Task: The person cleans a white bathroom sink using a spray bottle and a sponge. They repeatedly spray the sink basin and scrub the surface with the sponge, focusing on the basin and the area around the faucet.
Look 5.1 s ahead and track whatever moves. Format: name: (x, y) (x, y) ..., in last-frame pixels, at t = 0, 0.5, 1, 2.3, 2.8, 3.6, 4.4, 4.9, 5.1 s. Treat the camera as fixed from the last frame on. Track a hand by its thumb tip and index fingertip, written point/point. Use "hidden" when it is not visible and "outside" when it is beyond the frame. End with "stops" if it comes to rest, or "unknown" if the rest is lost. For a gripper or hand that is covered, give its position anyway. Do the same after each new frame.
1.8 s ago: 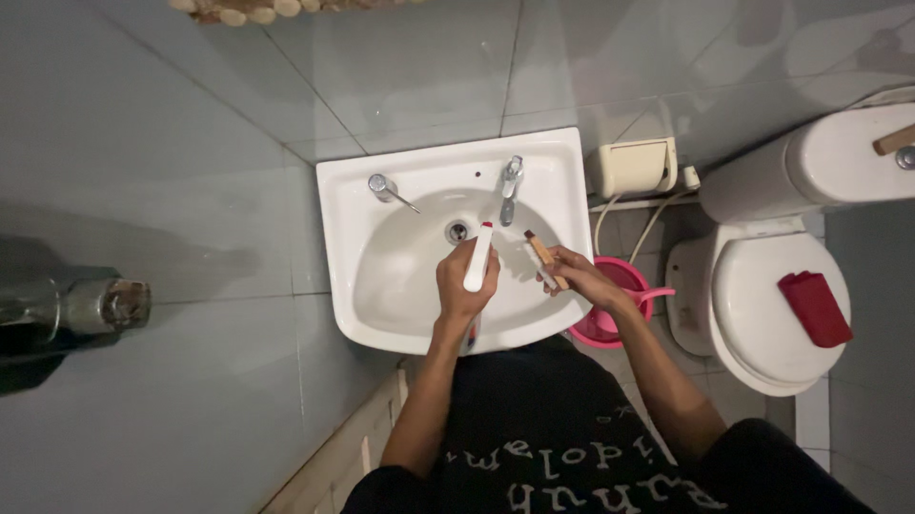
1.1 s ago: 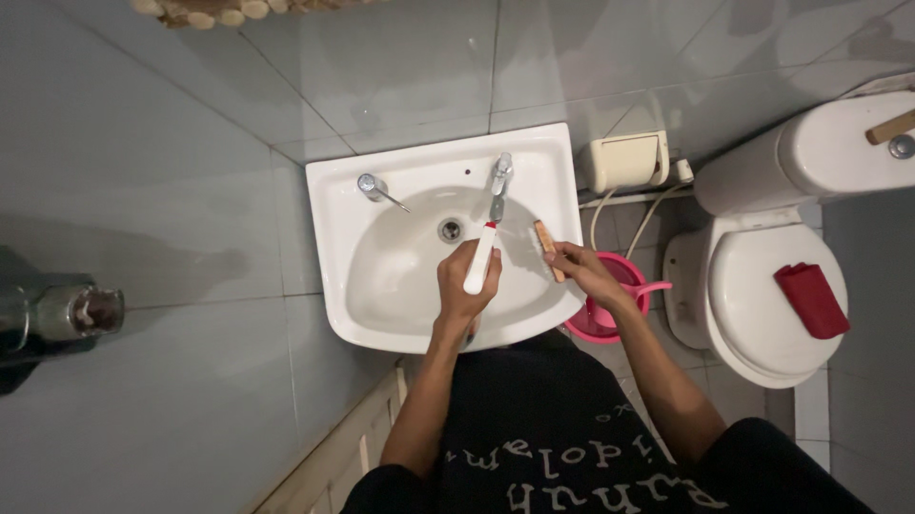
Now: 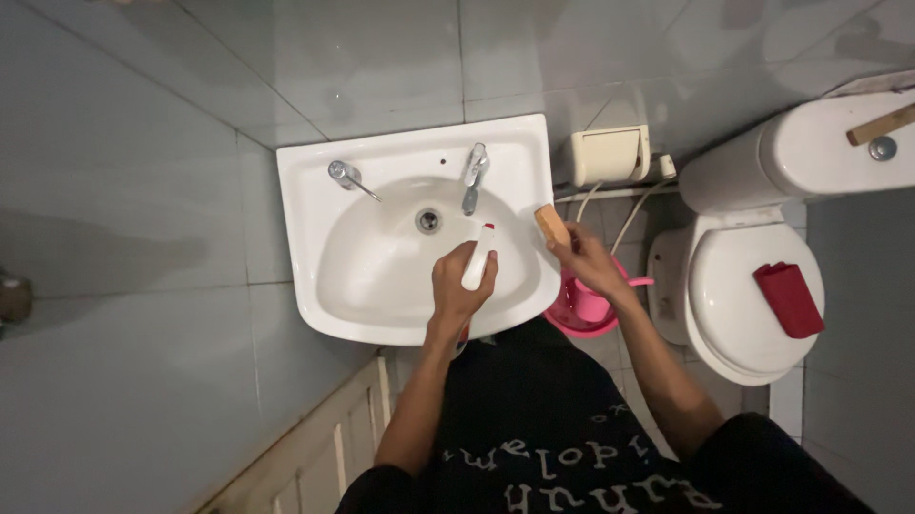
orange scrubbing sponge: (553, 227) (584, 185) (575, 209) (528, 212) (518, 161) (534, 163) (542, 166) (556, 183) (551, 144)
left hand: (493, 254)/(485, 251) (509, 260)/(502, 254) (502, 262)/(494, 256) (486, 265)/(484, 256) (482, 267)/(480, 258) (478, 265)/(476, 258) (479, 261)/(478, 250) (483, 258)/(482, 250) (487, 261)/(486, 251)
right hand: (549, 245)/(555, 229) (581, 204)/(599, 175) (573, 223)/(590, 197) (528, 237)/(524, 205) (511, 183)/(523, 149) (534, 187)/(533, 150) (533, 185)/(542, 151) (545, 203)/(555, 168) (540, 165)/(550, 131)

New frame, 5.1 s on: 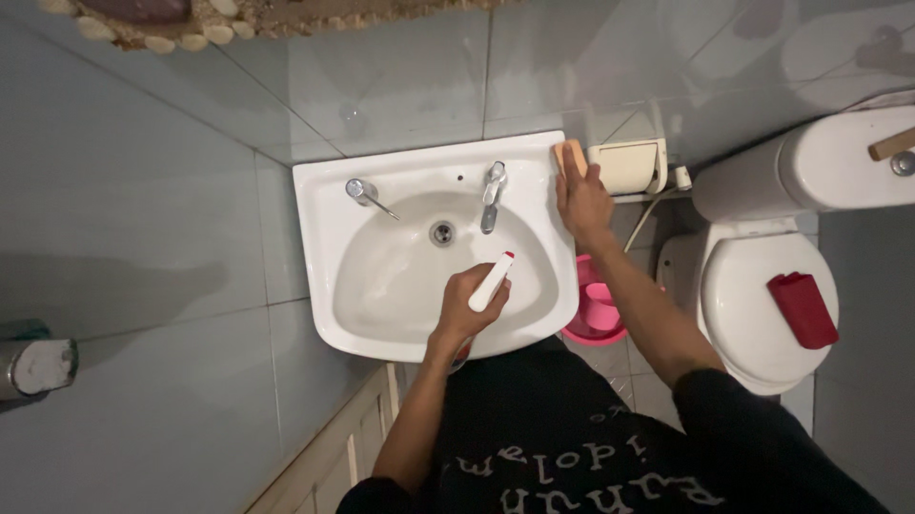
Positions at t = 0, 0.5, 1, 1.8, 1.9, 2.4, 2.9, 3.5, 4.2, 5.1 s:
white spray bottle with red nozzle: (490, 284) (492, 278) (491, 280) (507, 295) (509, 295) (510, 310) (503, 339) (494, 351) (483, 334) (482, 328)
orange scrubbing sponge: (569, 158) (568, 196) (559, 145) (546, 210) (548, 232) (552, 231) (561, 289) (580, 289) (588, 293) (537, 299)
left hand: (507, 283)/(506, 273) (509, 277)/(507, 264) (508, 279)/(507, 272) (523, 293)/(521, 280) (524, 294)/(523, 281) (527, 312)/(523, 298) (517, 340)/(512, 331) (513, 350)/(513, 332) (504, 327)/(501, 322) (505, 326)/(502, 308)
right hand: (558, 180)/(568, 146) (562, 222)/(564, 185) (554, 170)/(551, 136) (553, 233)/(535, 209) (552, 254)/(534, 229) (562, 254)/(542, 227) (564, 312)/(549, 286) (579, 307)/(586, 272) (587, 314)/(600, 281) (549, 322)/(547, 298)

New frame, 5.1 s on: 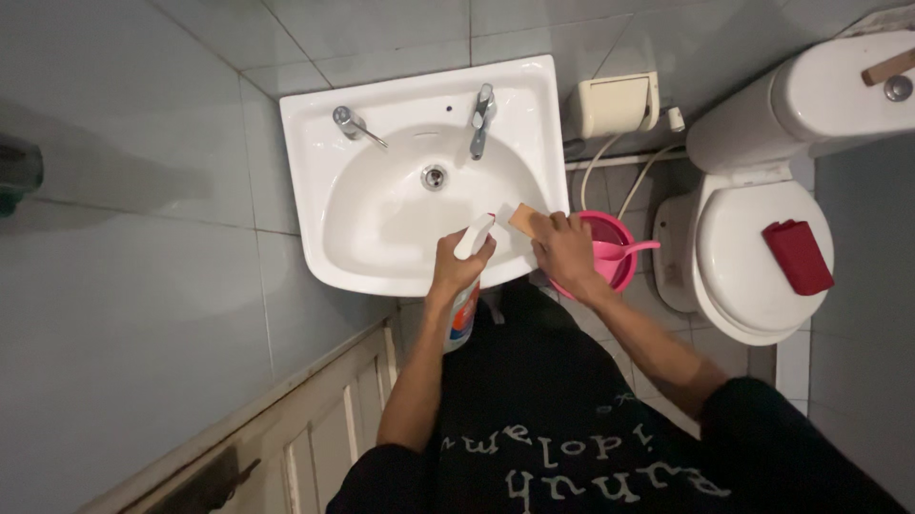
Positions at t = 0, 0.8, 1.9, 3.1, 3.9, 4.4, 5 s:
white spray bottle with red nozzle: (470, 243) (466, 240) (466, 229) (457, 227) (466, 201) (500, 201) (543, 191)
orange scrubbing sponge: (526, 221) hidden hidden (503, 186) (442, 165) (461, 163) (441, 202)
left hand: (493, 239)/(491, 224) (487, 238)/(485, 233) (486, 228)/(483, 224) (481, 226)/(466, 187) (491, 206)/(472, 160) (531, 229)/(484, 153) (460, 223)/(440, 215)
right hand: (537, 245)/(536, 220) (541, 219)/(541, 215) (535, 216)/(535, 213) (506, 207)/(516, 194) (502, 230)/(498, 183) (489, 240)/(498, 197) (514, 216)/(527, 185)

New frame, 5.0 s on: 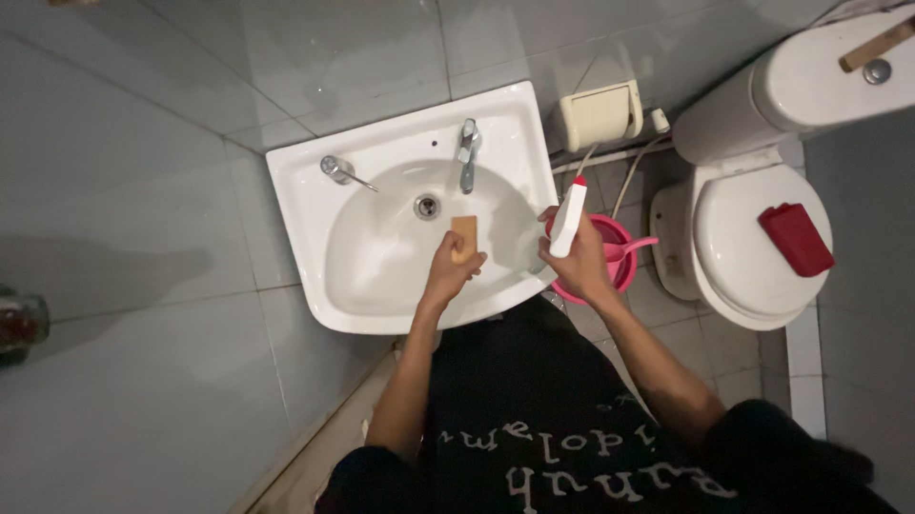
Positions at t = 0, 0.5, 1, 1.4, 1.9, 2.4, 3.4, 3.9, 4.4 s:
white spray bottle with red nozzle: (568, 220) (581, 224) (588, 227) (598, 208) (609, 195) (621, 190) (624, 183) (600, 202) (564, 208)
orange scrubbing sponge: (463, 236) (483, 213) (492, 207) (509, 198) (529, 193) (527, 200) (535, 197) (526, 181) (530, 183)
left hand: (484, 254)/(463, 249) (489, 214)/(493, 239) (510, 216)/(476, 195) (526, 214)/(491, 188) (545, 210)/(514, 185) (541, 214)/(516, 186) (552, 207)/(528, 185) (544, 187)/(509, 172) (547, 191)/(515, 165)
right hand: (541, 246)/(551, 215) (553, 237)/(559, 220) (560, 224)/(565, 213) (568, 210)/(572, 202) (581, 201)/(586, 194) (593, 199)/(593, 184) (598, 191)/(598, 168) (582, 214)/(575, 191) (551, 221)/(549, 201)

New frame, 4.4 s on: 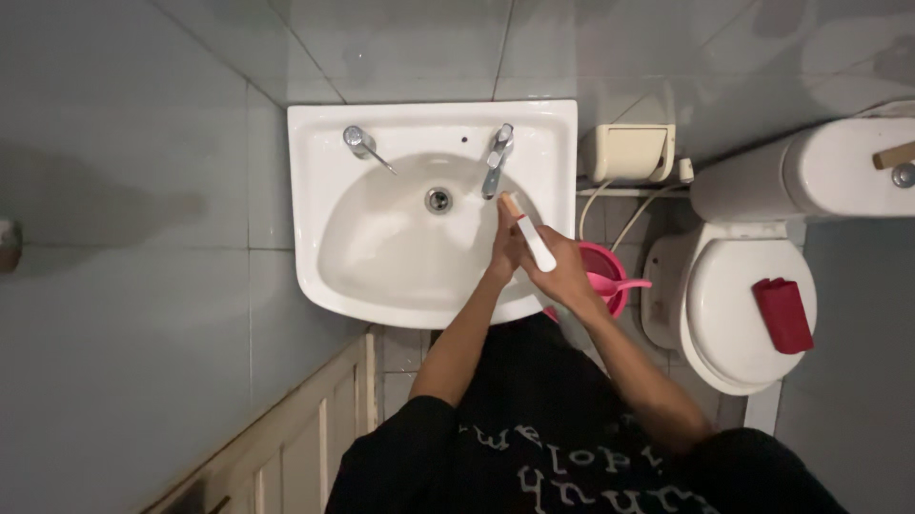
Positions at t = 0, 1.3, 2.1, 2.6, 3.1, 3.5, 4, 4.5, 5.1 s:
white spray bottle with red nozzle: (536, 244) (487, 270) (497, 276) (539, 259) (577, 233) (576, 224) (571, 228) stops
orange scrubbing sponge: (510, 206) (449, 234) (454, 232) (482, 223) (491, 217) (499, 210) (505, 209) (506, 206) (476, 185)
left hand: (525, 218)/(499, 185) (463, 243)/(439, 230) (470, 241)/(446, 229) (499, 233)/(474, 217) (503, 214)/(506, 214) (509, 211)/(500, 209) (519, 213)/(500, 204) (514, 207)/(513, 203) (504, 197)/(504, 195)
right hand: (521, 254)/(523, 233) (480, 282)/(487, 263) (487, 286)/(487, 259) (524, 266)/(522, 246) (555, 235)/(553, 211) (556, 227)/(554, 202) (549, 230)/(549, 205) (536, 225)/(553, 198) (535, 230)/(551, 201)

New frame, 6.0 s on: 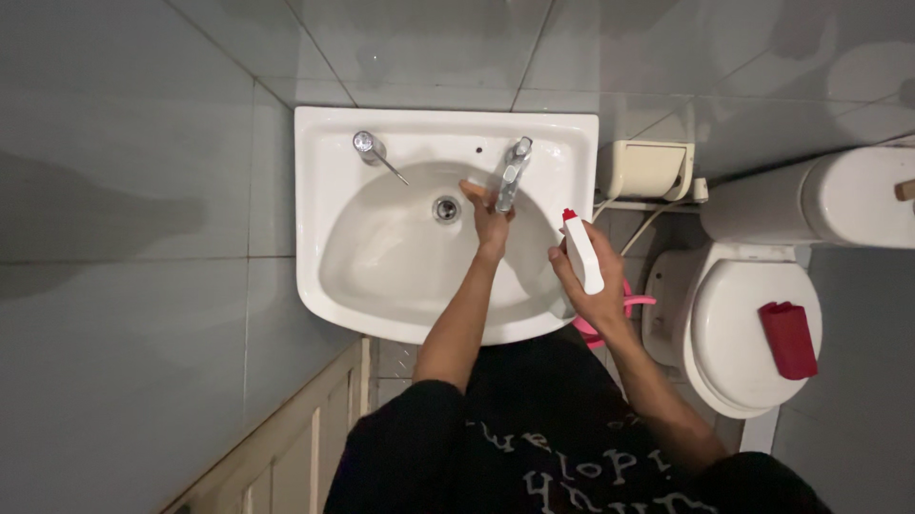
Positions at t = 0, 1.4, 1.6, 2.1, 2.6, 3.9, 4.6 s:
white spray bottle with red nozzle: (583, 254) (554, 258) (538, 260) (525, 276) (495, 273) (495, 289) (500, 291)
orange scrubbing sponge: (473, 191) (471, 215) (441, 207) (441, 207) (421, 230) (401, 253) (412, 239)
left hand: (501, 194)/(477, 179) (465, 232)/(479, 202) (436, 225)/(443, 193) (443, 218)/(441, 186) (435, 249)/(421, 215) (418, 262)/(390, 232) (429, 257)/(394, 229)
right hand: (553, 252)/(568, 225) (523, 257)/(539, 229) (507, 259)/(521, 230) (495, 275)/(506, 247) (481, 285)/(478, 258) (480, 298)/(478, 285) (484, 296)/(481, 275)

